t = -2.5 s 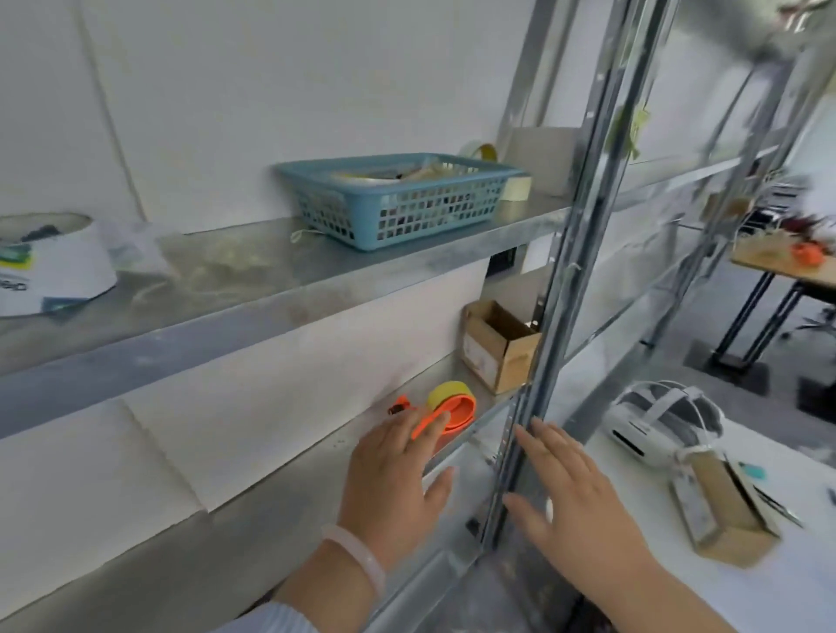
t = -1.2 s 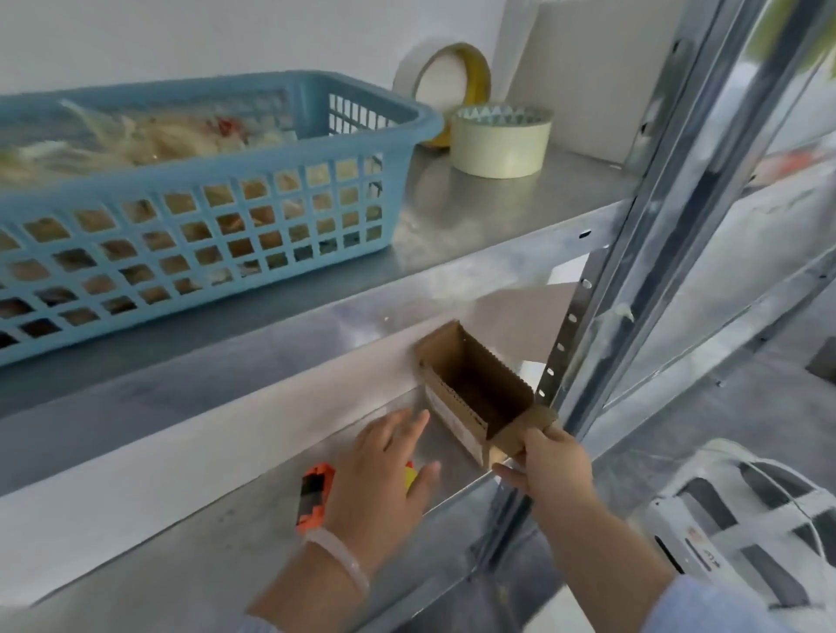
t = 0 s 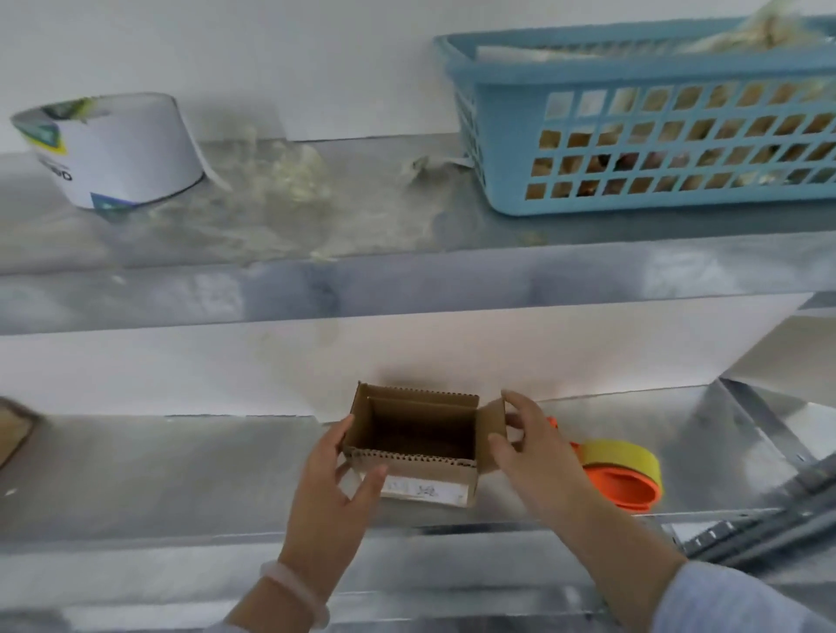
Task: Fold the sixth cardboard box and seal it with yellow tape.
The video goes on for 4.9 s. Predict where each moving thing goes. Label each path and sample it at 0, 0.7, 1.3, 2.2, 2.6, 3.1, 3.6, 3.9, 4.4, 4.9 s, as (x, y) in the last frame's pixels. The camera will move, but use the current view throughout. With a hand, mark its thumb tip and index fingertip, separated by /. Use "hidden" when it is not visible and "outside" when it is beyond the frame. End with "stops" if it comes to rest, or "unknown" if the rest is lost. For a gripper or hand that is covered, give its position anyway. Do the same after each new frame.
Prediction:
small brown cardboard box: (418, 445) (418, 441) (418, 431) (444, 445) (468, 445) (519, 454) (509, 442) (509, 442) (534, 462) (511, 457)
orange tape dispenser: (611, 480) (611, 480) (611, 480) (611, 480) (589, 465) (674, 398) (597, 398) (594, 402) (620, 404) (558, 394)
yellow tape roll: (618, 463) (618, 463) (618, 463) (618, 463) (608, 469) (681, 423) (576, 458) (575, 456) (613, 449) (572, 432)
left hand: (383, 464)/(362, 415) (388, 463)/(379, 425) (401, 457)/(402, 416) (408, 433)/(420, 413) (423, 432)/(437, 409) (479, 444)/(486, 421) (588, 421)/(593, 455) (565, 436)/(576, 460) (538, 428)/(526, 403) (476, 436)/(478, 422)
right hand: (491, 436)/(495, 388) (468, 430)/(473, 387) (447, 460)/(445, 433) (613, 443)/(631, 394) (622, 499)/(624, 445) (701, 465)/(749, 410) (605, 496)/(619, 439) (710, 414)/(684, 391) (653, 400)/(617, 385) (581, 374)/(566, 364)

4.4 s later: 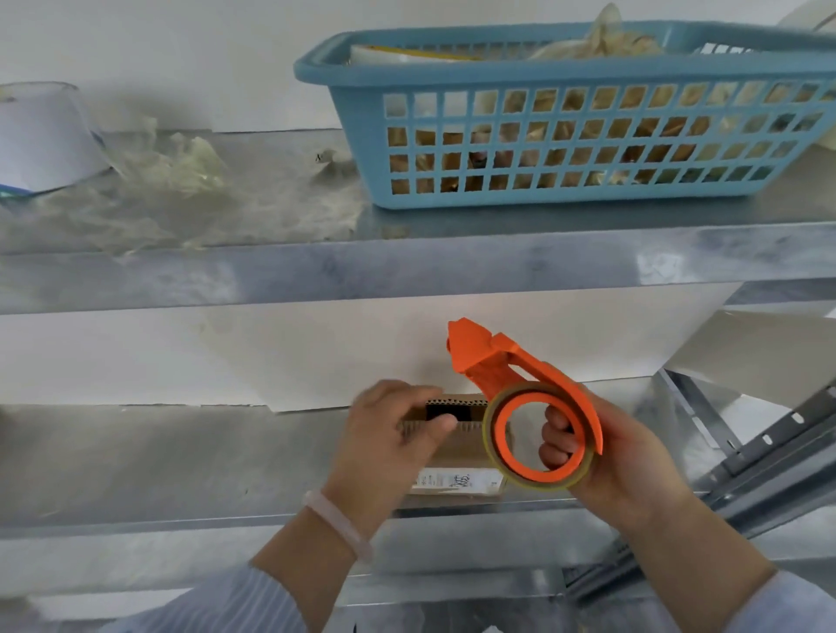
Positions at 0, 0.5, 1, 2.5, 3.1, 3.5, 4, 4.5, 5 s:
orange tape dispenser: (525, 392) (464, 376) (408, 373) (455, 390) (476, 395) (487, 389) (484, 383) (466, 374) (464, 369)
yellow tape roll: (537, 436) (497, 416) (464, 421) (489, 419) (507, 424) hidden hidden hidden hidden
left hand: (456, 415)/(450, 391) (414, 424)/(417, 411) (381, 395)/(397, 397) (391, 380)/(400, 390) (401, 387)/(405, 399) (395, 394)/(401, 397) (383, 393)/(397, 396) (390, 407)/(404, 414) (398, 407)/(409, 417)
right hand: (565, 389)/(533, 375) (504, 364)/(493, 355) (463, 391)/(455, 367) (500, 379)/(477, 358) (484, 384)/(479, 359) (510, 381)/(493, 363) (504, 384)/(488, 363) (494, 384)/(478, 365) (493, 383)/(476, 364)

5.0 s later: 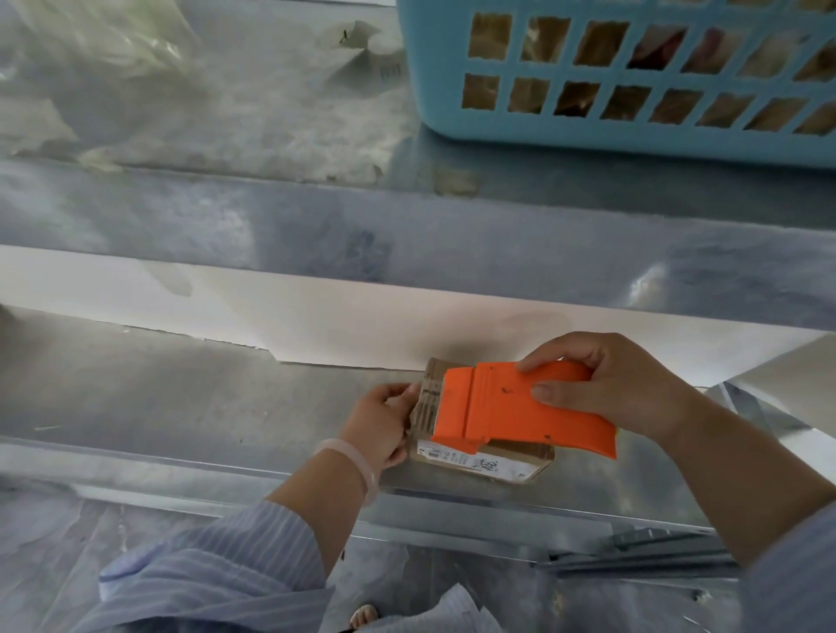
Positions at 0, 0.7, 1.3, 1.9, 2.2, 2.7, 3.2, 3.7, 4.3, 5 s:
small brown cardboard box: (478, 437) (483, 437) (438, 431) (450, 435) (456, 432) (439, 422) (433, 422) stops
orange tape dispenser: (522, 409) (532, 411) (550, 435) (601, 437) (638, 452) (590, 466) (637, 481) (566, 475) (535, 473) (583, 450)
left hand: (413, 381)/(423, 393) (434, 372)/(443, 357) (399, 382)/(394, 348) (443, 384)/(447, 342) (448, 384)/(447, 342) (508, 405)/(508, 356) (498, 410)/(505, 359) (494, 415)/(506, 360) (500, 411)/(506, 362) (495, 415)/(503, 360)
right hand: (537, 390)/(518, 361) (548, 398)/(527, 365) (572, 427)/(552, 395) (629, 428)/(603, 396) (647, 447)/(640, 416) (587, 460)/(580, 425) (644, 474)/(637, 440) (549, 451)/(545, 418) (524, 428)/(524, 410) (625, 516)/(574, 455)

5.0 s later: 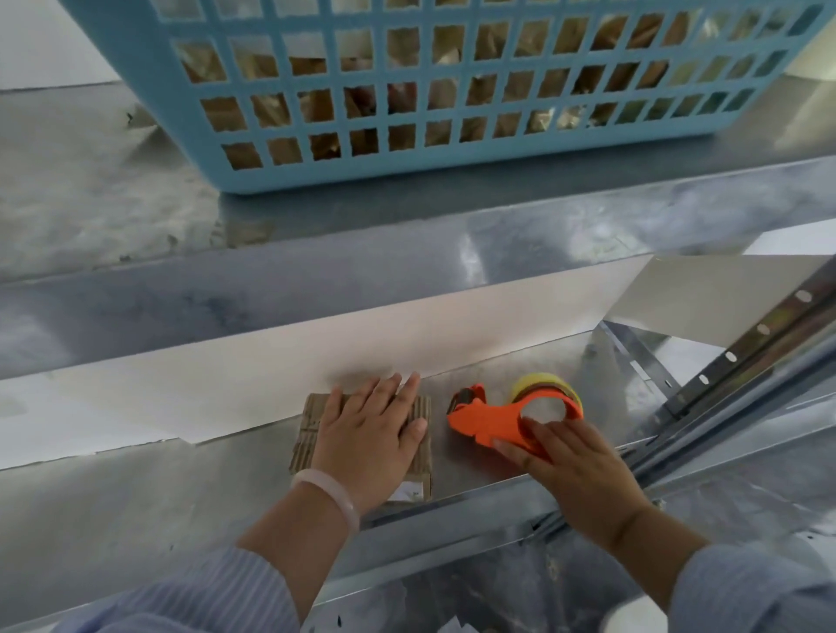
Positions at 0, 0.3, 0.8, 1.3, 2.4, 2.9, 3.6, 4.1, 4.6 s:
small brown cardboard box: (362, 446) (352, 451) (355, 451) (351, 456) (339, 458) (362, 445) (366, 434) stops
orange tape dispenser: (509, 419) (507, 419) (505, 423) (505, 423) (505, 423) (505, 423) (518, 450) (517, 447) (510, 445)
yellow tape roll: (545, 394) (536, 398) (532, 399) (532, 399) (532, 399) (532, 399) (543, 444) stops
left hand: (418, 417)/(415, 365) (410, 413)/(402, 365) (377, 438)/(372, 414) (309, 421)/(285, 386) (321, 502)/(322, 452) (383, 510)/(374, 453) (533, 421)/(508, 403) (515, 414)/(513, 410) (487, 427)/(489, 414)
right hand: (557, 463)/(503, 427) (528, 491)/(509, 456) (373, 414)/(418, 383) (400, 408)/(409, 382) (386, 468)/(390, 403) (547, 442)/(558, 362) (554, 475)/(552, 429) (551, 466)/(558, 423) (551, 467)/(558, 428)

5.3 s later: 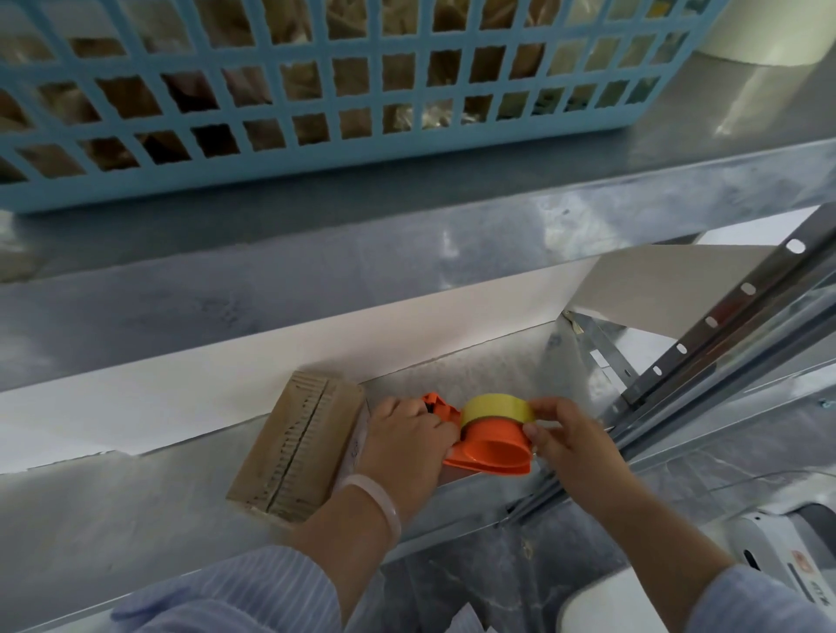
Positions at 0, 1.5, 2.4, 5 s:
orange tape dispenser: (481, 441) (375, 410) stops
yellow tape roll: (498, 411) (485, 389) (438, 448) (422, 450)
left hand: (452, 453)/(451, 447) (504, 382)/(491, 363) (418, 461)/(437, 442) (391, 437)/(412, 480)
right hand: (520, 427)/(523, 408) (523, 407)/(513, 369) (469, 365)/(440, 395) (456, 387)/(432, 400)

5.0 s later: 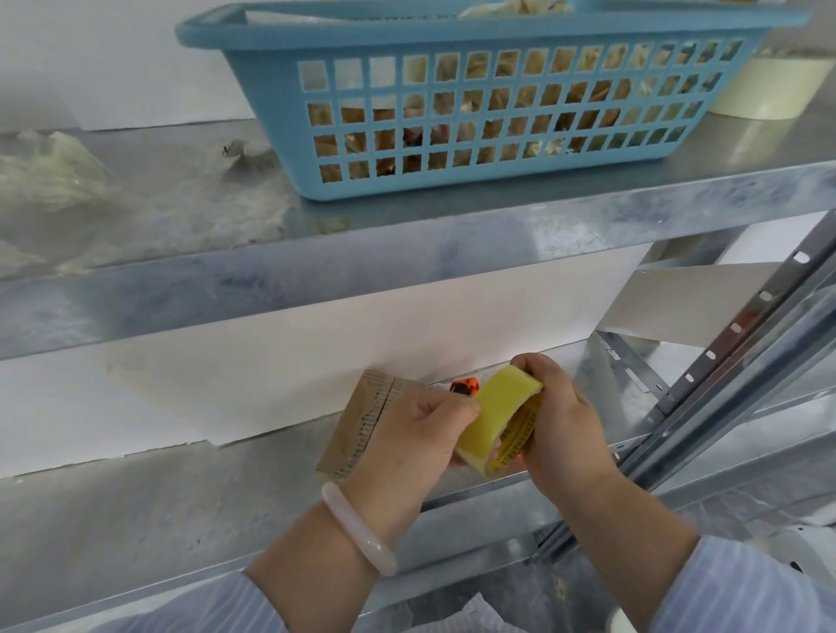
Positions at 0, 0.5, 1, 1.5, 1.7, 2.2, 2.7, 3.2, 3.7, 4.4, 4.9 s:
yellow tape roll: (500, 420) (501, 417) (501, 412) (495, 426) (491, 427) (482, 423) (488, 425) (494, 421) (490, 429) stops
left hand: (485, 399)/(504, 430) (476, 415)/(479, 434) (501, 410)/(508, 402) (497, 438)/(503, 422) (497, 434)/(494, 426) (477, 401)/(491, 417) (485, 402)/(510, 424) (476, 425)/(513, 419) (474, 410)/(509, 422) (468, 434)/(521, 420) (460, 447)/(516, 427)

